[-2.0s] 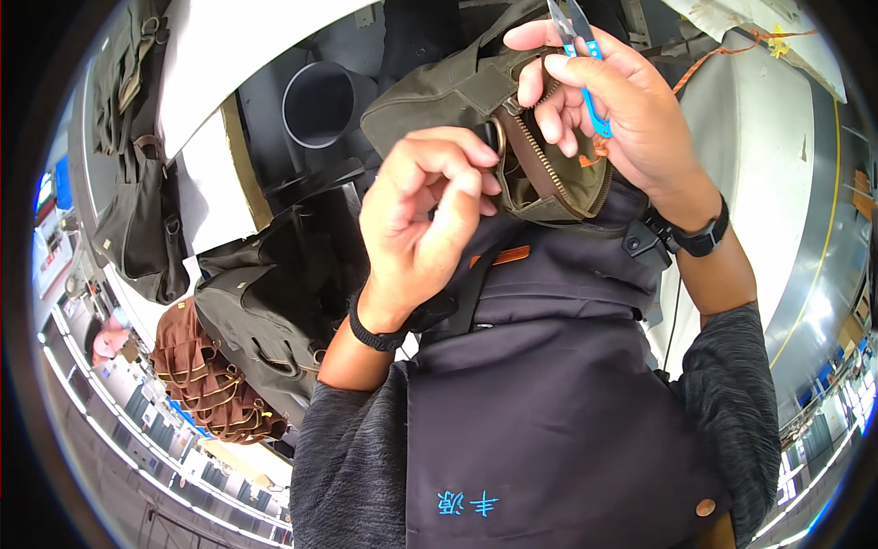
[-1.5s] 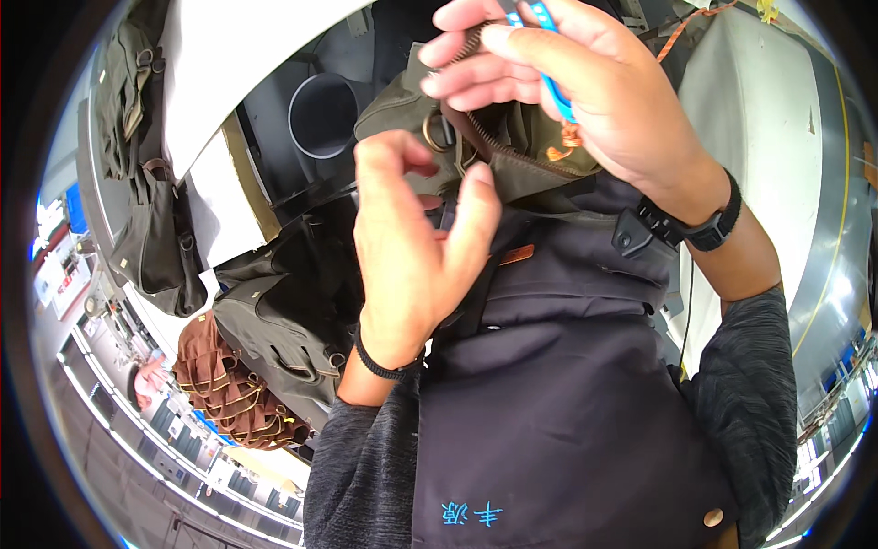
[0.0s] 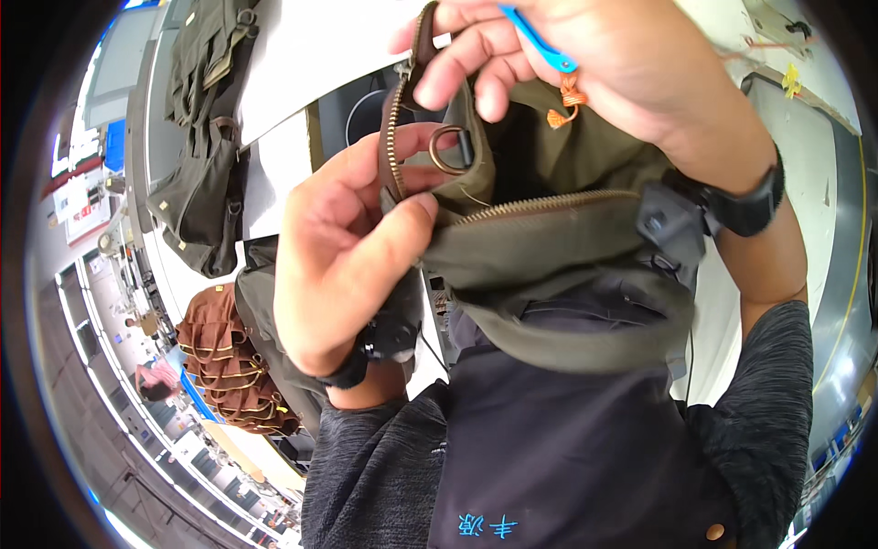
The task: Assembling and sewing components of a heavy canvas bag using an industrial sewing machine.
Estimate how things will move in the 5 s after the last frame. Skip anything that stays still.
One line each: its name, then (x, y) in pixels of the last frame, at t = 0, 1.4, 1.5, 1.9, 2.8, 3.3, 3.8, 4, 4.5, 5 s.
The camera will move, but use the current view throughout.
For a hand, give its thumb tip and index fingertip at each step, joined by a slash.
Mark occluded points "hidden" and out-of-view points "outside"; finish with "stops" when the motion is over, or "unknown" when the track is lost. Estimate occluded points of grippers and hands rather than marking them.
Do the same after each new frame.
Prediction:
olive canvas zipper bag: (542, 185) (527, 158) (527, 158) (527, 159) (535, 151) (543, 141) (557, 125) (558, 128) (535, 125) (540, 138)
blue thread snips: (528, 30) (508, 140) (507, 139) (500, 144) (489, 143) (515, 141) (647, 10) outside outside outside
left hand: (425, 201)/(430, 131) (441, 169)/(448, 150) (440, 169)/(447, 150) (441, 170)/(450, 151) (449, 165)/(456, 149) (462, 163)/(467, 147) (478, 169)/(473, 150) (487, 179)/(480, 151) (511, 192)/(490, 153) (521, 191)/(501, 166)
right hand: outside/(447, 20) (502, 157)/(490, 133) (501, 155)/(488, 130) (493, 160)/(502, 142) (492, 162)/(506, 147) (498, 159)/(511, 146) (633, 23)/outside outside (536, 170)/(537, 149) (569, 130)/(577, 125)

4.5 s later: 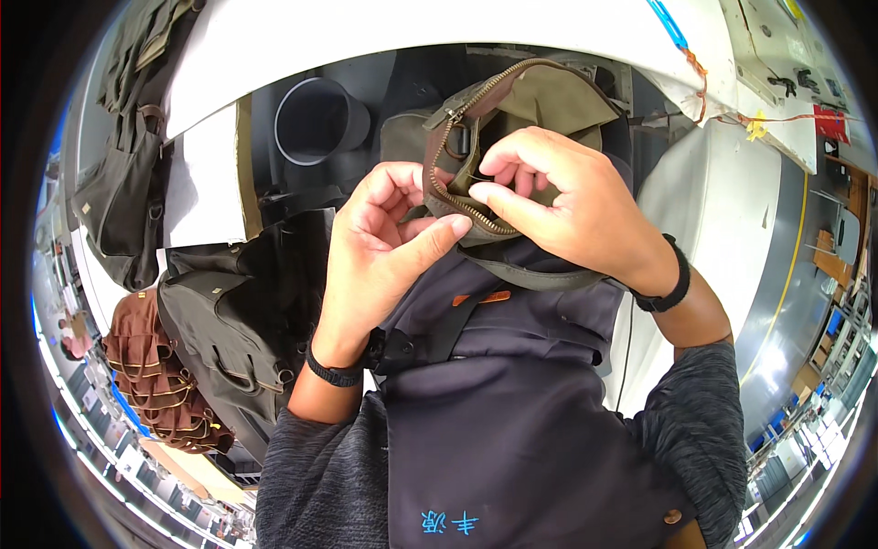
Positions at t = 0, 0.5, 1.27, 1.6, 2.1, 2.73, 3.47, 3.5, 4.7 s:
olive canvas zipper bag: (497, 151) (500, 166) (511, 171) (510, 167) (464, 200) (415, 163) (452, 136) (454, 138) (500, 181)
left hand: (463, 224)/(442, 177) (472, 222)/(452, 193) (478, 221)/(461, 197) (479, 224)/(460, 202) (388, 321)/(290, 331) (378, 216)/(380, 203) (440, 203)/(441, 204) (443, 205)/(445, 204) (421, 247)/(415, 268)
right hand: (490, 199)/(494, 177) (531, 159)/(542, 156) (515, 180)/(534, 179) (563, 118)/(571, 110) (552, 162)/(475, 78) (514, 249)/(442, 192) (552, 201)/(529, 190) (553, 199)/(533, 193) (658, 189)/(671, 185)

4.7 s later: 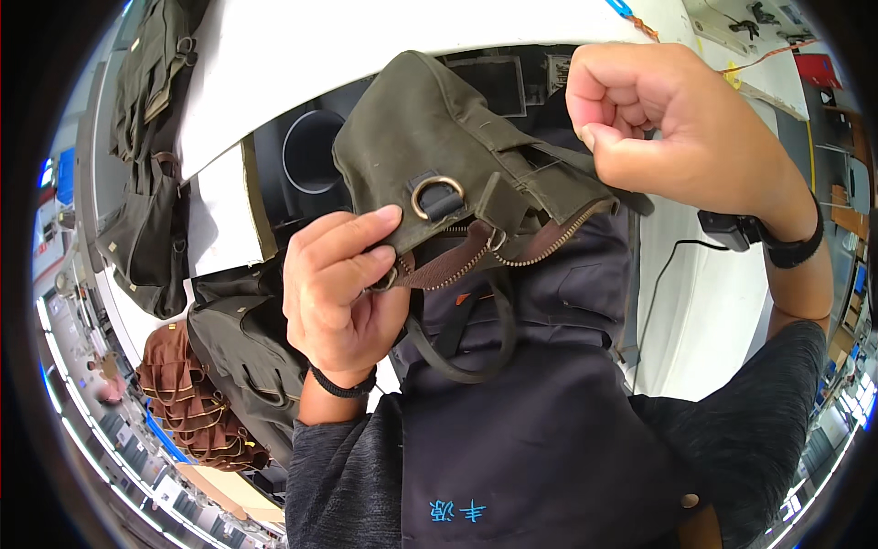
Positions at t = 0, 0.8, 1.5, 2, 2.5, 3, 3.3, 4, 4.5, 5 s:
olive canvas zipper bag: (453, 172) (474, 178) (473, 178) (477, 176) (534, 160) (547, 237) (474, 245) (519, 216) (503, 208) (519, 207)
left hand: (399, 240)/(384, 251) (398, 242)/(369, 252) (403, 250)/(377, 267) (412, 246)/(376, 254) (522, 249)/(541, 238) (522, 424)/(545, 391) (422, 264)/(441, 160) (430, 249)/(415, 206) (423, 219)/(433, 195) (452, 212)/(467, 176)
right hand: (600, 149)/(608, 141) (650, 240)/(663, 230) (673, 44)/(705, 102) (703, 138)/(705, 121) (620, 251)/(585, 192) (720, 147)/(582, 153) (569, 156)/(456, 175) (448, 84)/(470, 168) (526, 225)/(497, 206) (498, 124)/(497, 161)

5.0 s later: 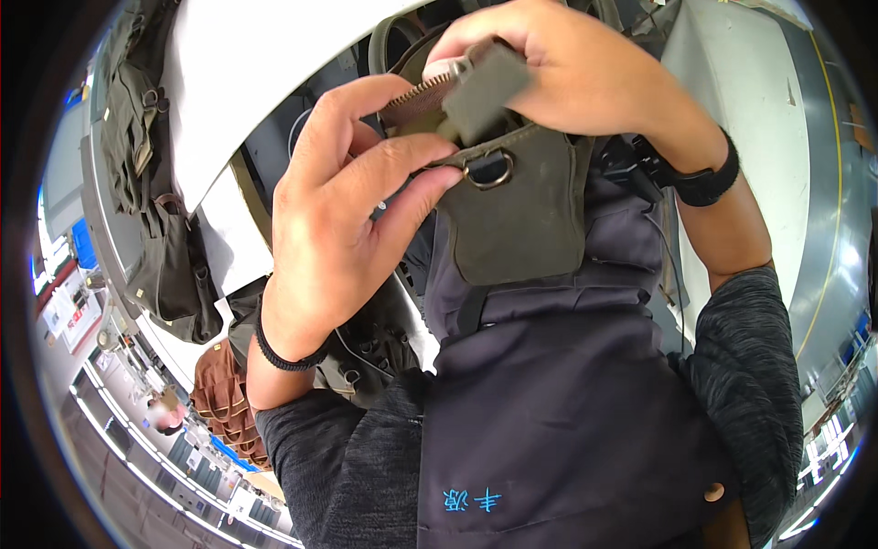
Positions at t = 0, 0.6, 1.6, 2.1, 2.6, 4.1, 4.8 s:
olive canvas zipper bag: (501, 158) (502, 150) (485, 153) (481, 149) (485, 163) (486, 161) (488, 150)
left hand: (433, 179)/(434, 138) (451, 182)/(443, 139) (442, 134)/(446, 137) (444, 131)/(451, 138) (386, 118)/(384, 96) (403, 142)/(421, 124) (416, 121)/(418, 89)
right hand: (444, 72)/(463, 113) (437, 39)/(434, 86) (512, 135)/(483, 112) (482, 161)/(489, 149) (469, 159)/(481, 161) (471, 144)/(483, 153) (471, 148)/(482, 153)

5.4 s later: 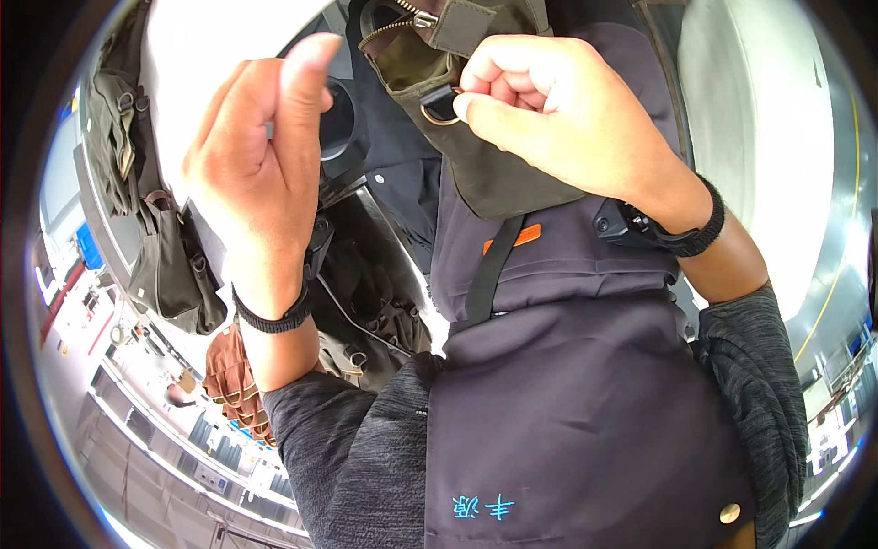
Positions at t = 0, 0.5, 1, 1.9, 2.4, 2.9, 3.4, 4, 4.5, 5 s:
left hand: (325, 61)/(321, 54) (397, 100)/(419, 75) (367, 54)/(367, 37) (403, 85)/(419, 66) (392, 92)/(407, 63) (369, 32)/(375, 10) (400, 82)/(415, 62) (357, 49)/(349, 32) (397, 78)/(410, 57) (430, 88)/(429, 74)
right hand: (466, 110)/(481, 114) (462, 117)/(476, 119) (460, 106)/(475, 110) (467, 97)/(484, 104) (462, 94)/(478, 104) (462, 93)/(478, 103) (464, 98)/(478, 103) (464, 97)/(479, 99) (463, 98)/(478, 96) (465, 87)/(474, 83)

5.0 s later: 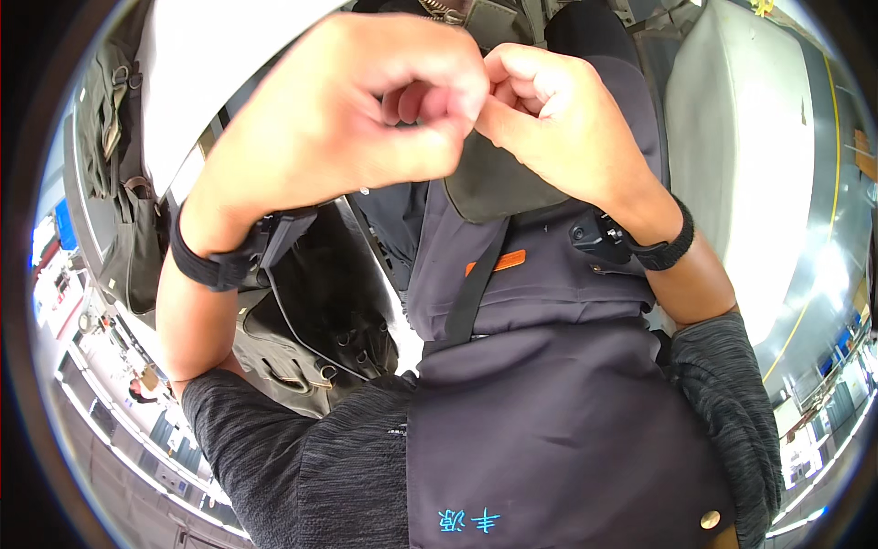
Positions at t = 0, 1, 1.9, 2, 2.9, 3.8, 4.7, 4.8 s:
olive canvas zipper bag: (494, 144) (506, 127) (574, 107) (581, 111) (615, 173) (634, 283) (529, 264) (537, 279)
left hand: (438, 105)/(440, 91) (502, 81)/(472, 94) (541, 81)/(545, 18) (543, 93)/(547, 34) (589, 256)/(626, 276) (606, 292)/(584, 170) (487, 336)/(518, 341) (485, 327)/(511, 323)
right hand: (468, 107)/(476, 104) (538, 112)/(511, 25) (626, 113)/(606, 92) (627, 125)/(612, 101) (789, 243)/(750, 230) (621, 349)/(648, 284) (589, 310)/(601, 319) (592, 323)/(610, 326)

